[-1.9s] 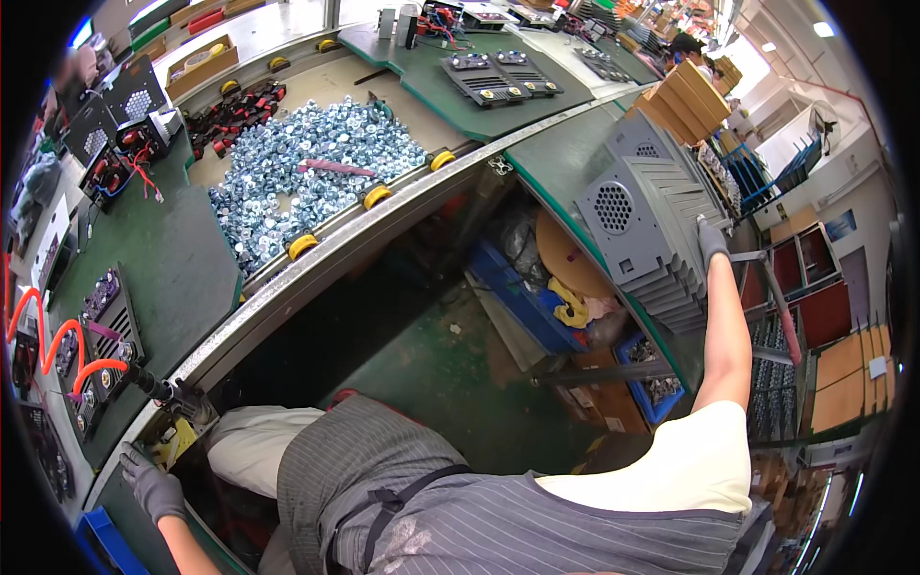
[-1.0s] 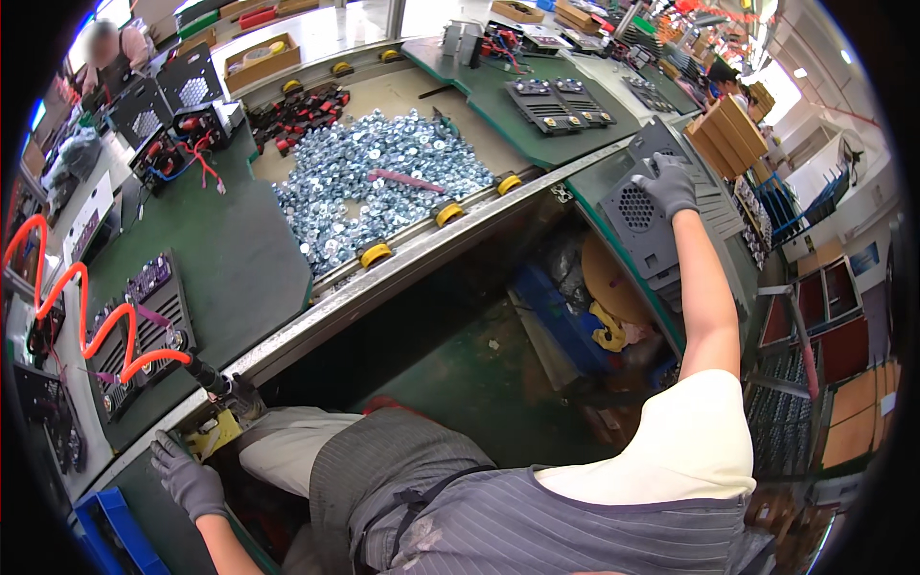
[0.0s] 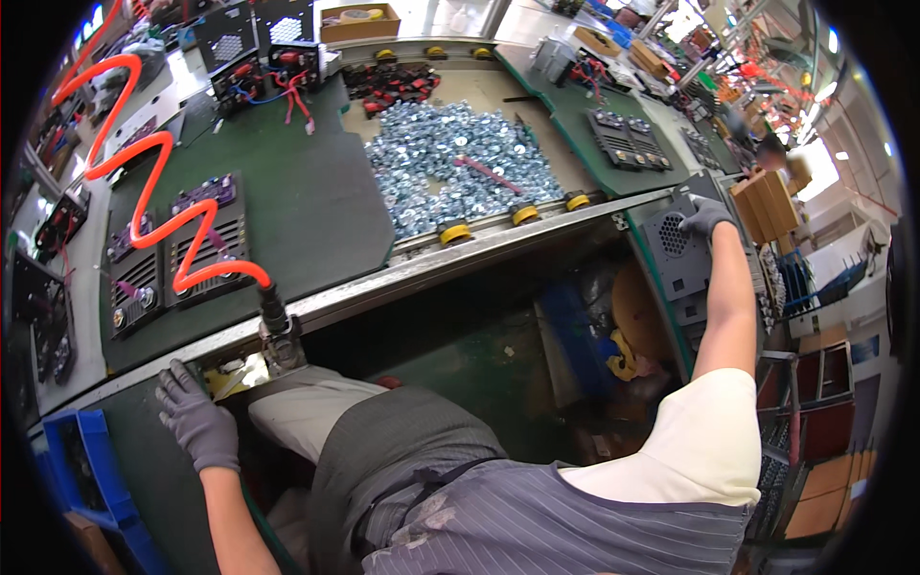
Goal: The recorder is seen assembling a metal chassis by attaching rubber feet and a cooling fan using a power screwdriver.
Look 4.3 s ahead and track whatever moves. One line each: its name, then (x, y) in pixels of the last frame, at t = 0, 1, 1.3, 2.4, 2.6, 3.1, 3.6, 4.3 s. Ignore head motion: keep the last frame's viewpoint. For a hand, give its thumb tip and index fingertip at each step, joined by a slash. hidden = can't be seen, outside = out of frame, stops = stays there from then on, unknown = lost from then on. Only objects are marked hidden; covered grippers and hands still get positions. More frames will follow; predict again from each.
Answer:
gray vented metal chassis panel: hidden hidden outside (247, 545) (242, 536) stops
gray vented metal chassis panel: (687, 237) (258, 550) (254, 554) (196, 466) (187, 463) stops
left hand: (206, 411)/(168, 361) (234, 543)/(213, 508) outside (332, 563)/(276, 561) (331, 559)/(274, 552) (329, 558)/(274, 546) (321, 552)/(272, 545) (321, 557)/(272, 546)
right hand: (686, 230)/(693, 202) (424, 571)/(413, 561) (295, 553)/(280, 517) (208, 445)/(185, 422) (194, 441)/(171, 418) (113, 476)/(94, 455) (113, 474)/(95, 459) (93, 464)/(77, 456)

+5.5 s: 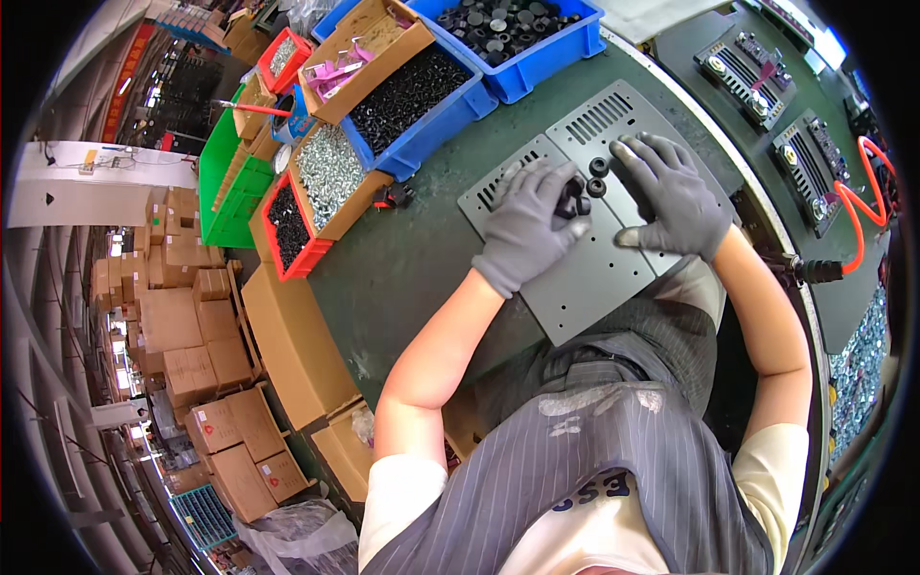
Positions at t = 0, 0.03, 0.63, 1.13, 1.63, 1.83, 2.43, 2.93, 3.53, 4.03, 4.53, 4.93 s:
round black rubber foot: hidden hidden hidden hidden (503, 204) (515, 231) stops
left hand: (590, 230)/(568, 165) (583, 226)/(562, 168) (565, 220)/(540, 172) (546, 208)/(530, 170) (514, 216)/(505, 188) (518, 251)/(511, 213) (420, 238)/(407, 210) (354, 212)/(341, 192) (362, 184)/(348, 162) (356, 183)/(346, 165) (351, 177)/(341, 163) (303, 169)/(309, 162)
right hand: (621, 241)/(622, 143) (624, 242)/(627, 144) (633, 164)/(619, 154) (582, 195)/(583, 179) (622, 203)/(619, 183) (591, 183)/(590, 163) (556, 197)/(534, 183) (540, 189)/(536, 176) (550, 188)/(523, 163) (558, 239)/(551, 221) (589, 257)/(584, 234) (761, 309)/(759, 303)

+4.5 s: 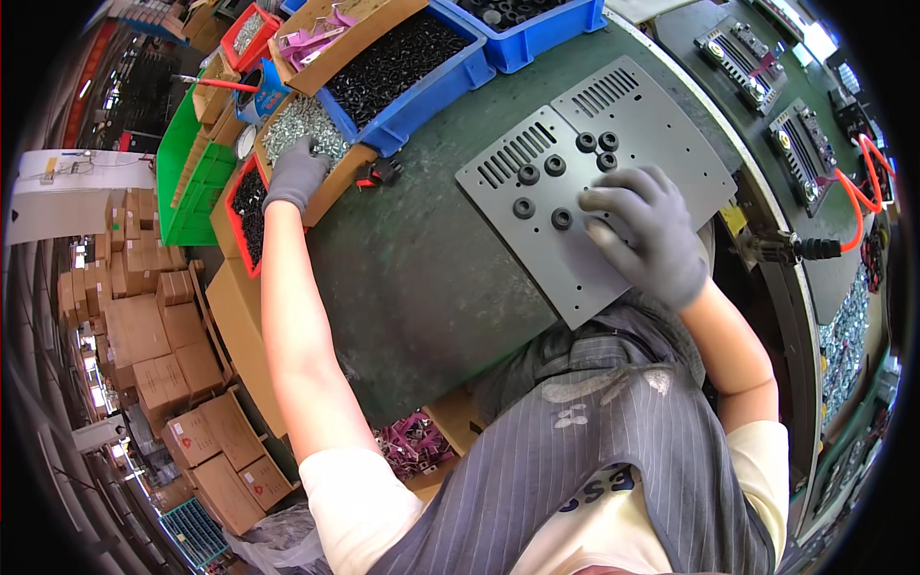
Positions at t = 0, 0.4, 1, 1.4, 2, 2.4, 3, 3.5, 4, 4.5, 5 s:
pneumatic screwdriver: (776, 247) (776, 247) (776, 255) (799, 259) (647, 379) (372, 389) (376, 386) (407, 465) (704, 149) (571, 67) (422, 83)
round black rubber foot: (529, 174) (529, 174) (529, 174) (529, 174) (529, 174) (529, 174) (529, 174) (529, 174) (529, 174) (467, 170) (471, 174)
handful of silver screws: hidden (280, 160) (274, 174) (308, 207) (495, 282) (521, 302) (531, 299) (562, 323) hidden hidden hidden
left hand: (324, 156)/(312, 142) (270, 149)/(277, 141) (263, 152)/(268, 145) (296, 187)/(301, 165) (483, 250)/(505, 223) (515, 270)/(532, 239) (523, 261)/(559, 249) (568, 270)/(606, 266) (512, 195)/(509, 181) (477, 180)/(468, 159) (497, 188)/(482, 171)
right hand: (611, 233)/(605, 209) (756, 283)/(752, 278) (764, 263)/(769, 236) (785, 260)/(803, 238) (762, 282)/(789, 193) (665, 290)/(684, 161) (695, 296)/(713, 170) (745, 380)/(742, 195) (738, 125)/(692, 67) (601, 72)/(559, 32) (427, 121)/(419, 92)

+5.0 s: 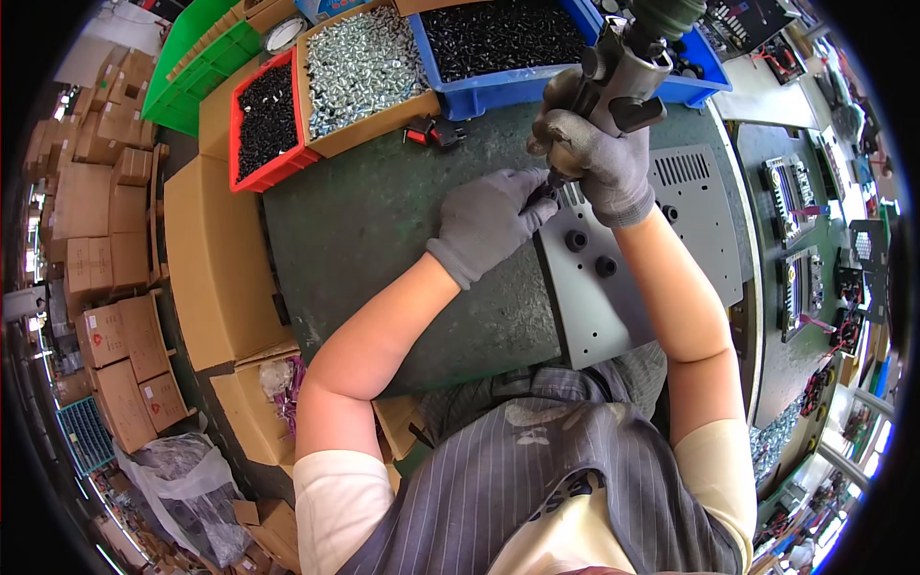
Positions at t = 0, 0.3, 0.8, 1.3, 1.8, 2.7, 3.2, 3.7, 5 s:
pneumatic screwdriver: (611, 93) (599, 97) (776, 255) (790, 321) (794, 333) (799, 268) (760, 134) (692, 95) (811, 344)
round black rubber foot: (619, 213) (619, 213) (619, 213) (619, 213) (619, 213) (629, 218) (627, 179) stops
handful of silver screws: hidden hidden (472, 219) (556, 296) (576, 319) hidden hidden hidden (608, 320)
left hand: (554, 208)/(542, 182) (554, 207)/(539, 181) (482, 181)/(499, 169) (571, 254)/(590, 246) (591, 282)/(613, 270) (636, 240)/(618, 208) (627, 189)/(617, 169) (601, 156)/(602, 142) (625, 280)/(650, 285)
right hand: (562, 121)/(559, 84) (547, 130)/(536, 92) (763, 267)/(752, 157) (793, 334)/(800, 253) (793, 342)/(806, 277) (816, 267)/(806, 217) (737, 128)/(728, 95) (656, 104)/(657, 78) (809, 362)/(819, 294)

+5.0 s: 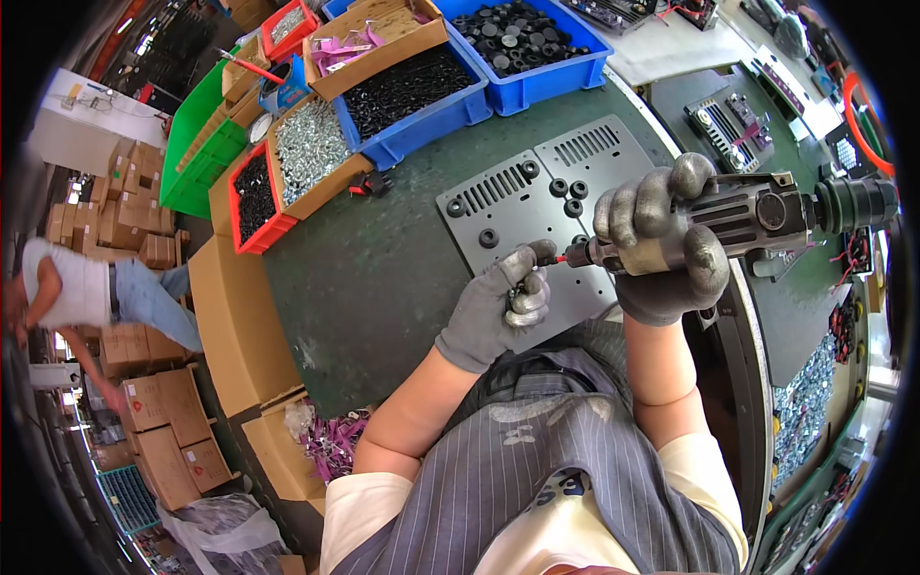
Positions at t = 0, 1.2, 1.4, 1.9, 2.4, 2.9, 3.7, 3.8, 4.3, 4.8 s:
pneumatic screwdriver: (704, 230) (671, 102) (625, 76) (553, 68) (638, 77) (723, 222) (740, 196) (742, 181) (720, 85) (645, 57)
round black rubber foot: (559, 187) (550, 148) (556, 155) stops
round black rubber foot: (578, 188) (578, 188) (578, 188) (578, 188) (578, 188) (578, 188) (578, 188) (578, 188) (614, 135) (617, 134)
handful of silver screws: (515, 293) hidden hidden (477, 184) (456, 251) (524, 269) hidden hidden hidden hidden
left hand: (520, 254)/(549, 253) (551, 158)/(542, 143) (556, 166)/(547, 151) (484, 154)/(496, 147) (451, 221)/(470, 204) (527, 230)/(547, 220) (574, 198)/(581, 194) (568, 182)/(568, 165) (611, 137)/(608, 123) (616, 137)/(613, 128)
right hand: (709, 249)/(690, 173) (649, 90)/(640, 68) (596, 71)/(592, 53) (521, 85)/(525, 72) (609, 89)/(592, 50) (708, 238)/(702, 168) (760, 194)/(741, 155) (756, 178)/(740, 141) (701, 76)/(698, 63) (619, 56)/(624, 51)

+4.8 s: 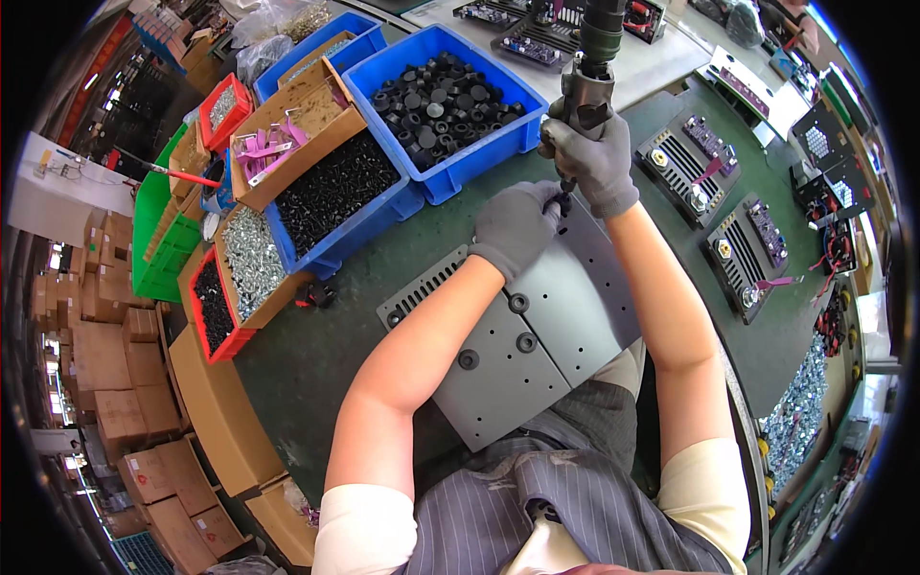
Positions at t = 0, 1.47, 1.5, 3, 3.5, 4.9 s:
pneumatic screwdriver: (582, 115) (684, 446) (688, 441) (725, 262) (705, 254) (725, 375)
round black rubber foot: (517, 303) (517, 303) (517, 303) (650, 314) stops
round black rubber foot: (526, 342) (526, 342) (526, 342) (526, 342) (526, 342) (555, 351)
handful of silver screws: hidden (494, 433) (494, 434) hidden (499, 369) hidden
left hand: (560, 205)/(557, 193) (508, 390)/(539, 383) (511, 394)/(542, 387) (645, 315)/(639, 293) (511, 331)/(535, 314) (552, 363)/(549, 335)
right hand: (550, 122)/(557, 110) (684, 474)/(691, 401) (691, 471)/(692, 398) (685, 273)/(686, 235) (670, 266)/(679, 223) (726, 383)/(715, 319)

